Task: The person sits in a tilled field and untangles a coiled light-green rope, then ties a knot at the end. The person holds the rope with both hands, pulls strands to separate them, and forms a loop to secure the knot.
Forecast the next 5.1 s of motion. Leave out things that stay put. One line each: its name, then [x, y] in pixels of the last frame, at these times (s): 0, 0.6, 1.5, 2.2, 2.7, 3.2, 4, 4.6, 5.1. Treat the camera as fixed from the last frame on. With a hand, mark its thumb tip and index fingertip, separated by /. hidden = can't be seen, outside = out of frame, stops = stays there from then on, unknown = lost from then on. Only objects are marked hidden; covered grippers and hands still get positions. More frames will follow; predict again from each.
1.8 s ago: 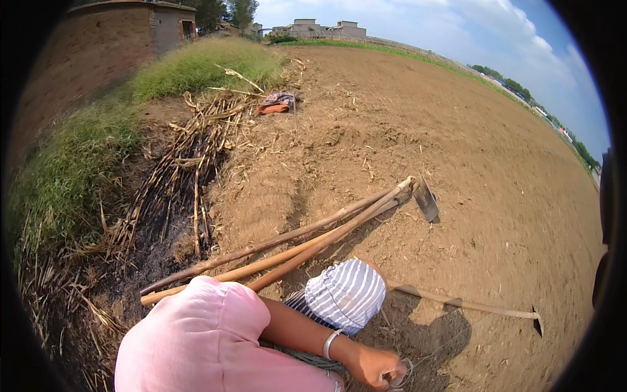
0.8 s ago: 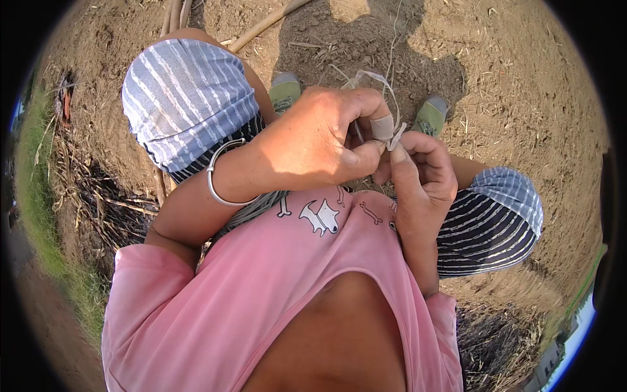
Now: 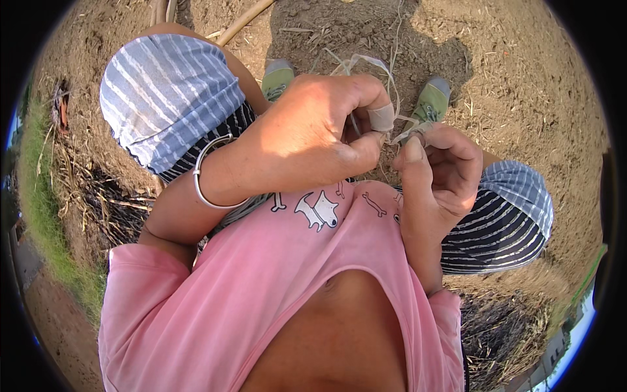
light-green rope with a whitish strip at its end: [397, 132] [382, 142] [373, 145] [375, 146] [390, 145] [392, 142] [381, 139] stops
left hand: [372, 142]/[376, 125] [363, 152]/[369, 139] [353, 151]/[361, 144] [355, 151]/[360, 146] [368, 148]/[374, 135] [378, 154]/[381, 136] [358, 146]/[362, 140] [368, 150]/[370, 141] [366, 144]/[368, 138]
right hand: [403, 140]/[419, 134] [381, 157]/[386, 146] [373, 162]/[379, 150] [377, 160]/[380, 148] [384, 164]/[397, 152] [392, 157]/[396, 150] [381, 154]/[385, 144] [378, 164]/[397, 148] [385, 151]/[391, 143]

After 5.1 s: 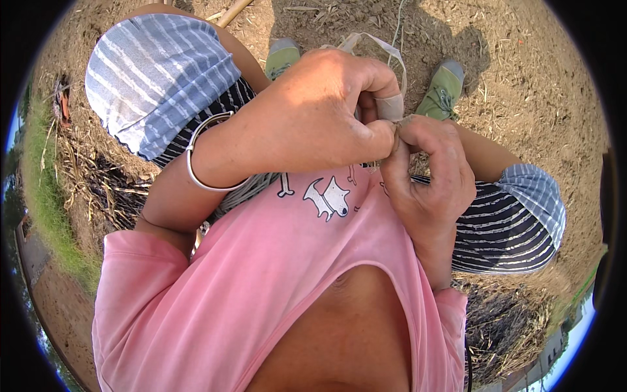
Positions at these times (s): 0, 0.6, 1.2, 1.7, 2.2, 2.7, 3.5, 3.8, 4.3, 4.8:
light-green rope with a whitish strip at its end: [399, 121] [397, 120] [382, 94] [397, 117] [395, 116] [396, 117] [404, 127] [402, 117] [406, 123] [400, 117]
left hand: [377, 127]/[380, 121] [378, 126]/[379, 119] [373, 101]/[373, 94] [380, 124]/[377, 116] [379, 122]/[377, 114] [376, 120]/[376, 115] [386, 133]/[391, 123] [383, 127]/[386, 119] [387, 127]/[388, 116] [384, 125]/[383, 117]
right hand: [399, 136]/[406, 127] [396, 136]/[407, 124] [406, 142]/[421, 130] [397, 131]/[407, 118] [402, 135]/[410, 125] [394, 134]/[405, 119] [401, 143]/[410, 131] [396, 132]/[410, 122] [403, 139]/[416, 128] [401, 129]/[412, 120]

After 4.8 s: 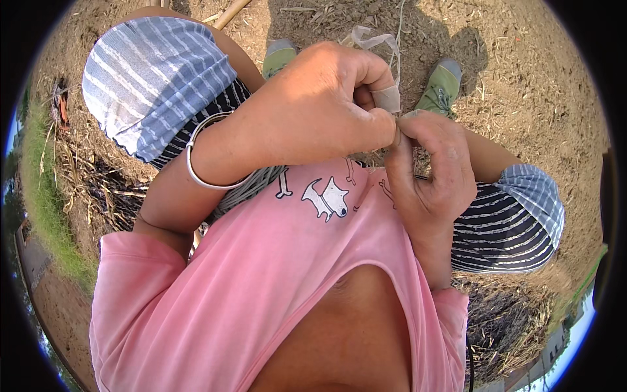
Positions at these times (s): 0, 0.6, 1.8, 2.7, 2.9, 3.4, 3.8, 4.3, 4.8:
left hand: [382, 124]/[380, 116] [381, 120]/[378, 113] [380, 113]/[377, 107] [386, 126]/[384, 119] [388, 124]/[389, 117] [383, 118]/[382, 114] [378, 112]/[374, 104] [380, 116]/[380, 109] [381, 117]/[380, 109]
right hand: [398, 128]/[409, 119] [406, 133]/[414, 124] [398, 130]/[408, 121] [390, 133]/[406, 123] [401, 134]/[415, 122] [399, 128]/[407, 114] [406, 135]/[425, 120] [395, 128]/[404, 115] [397, 130]/[403, 115]

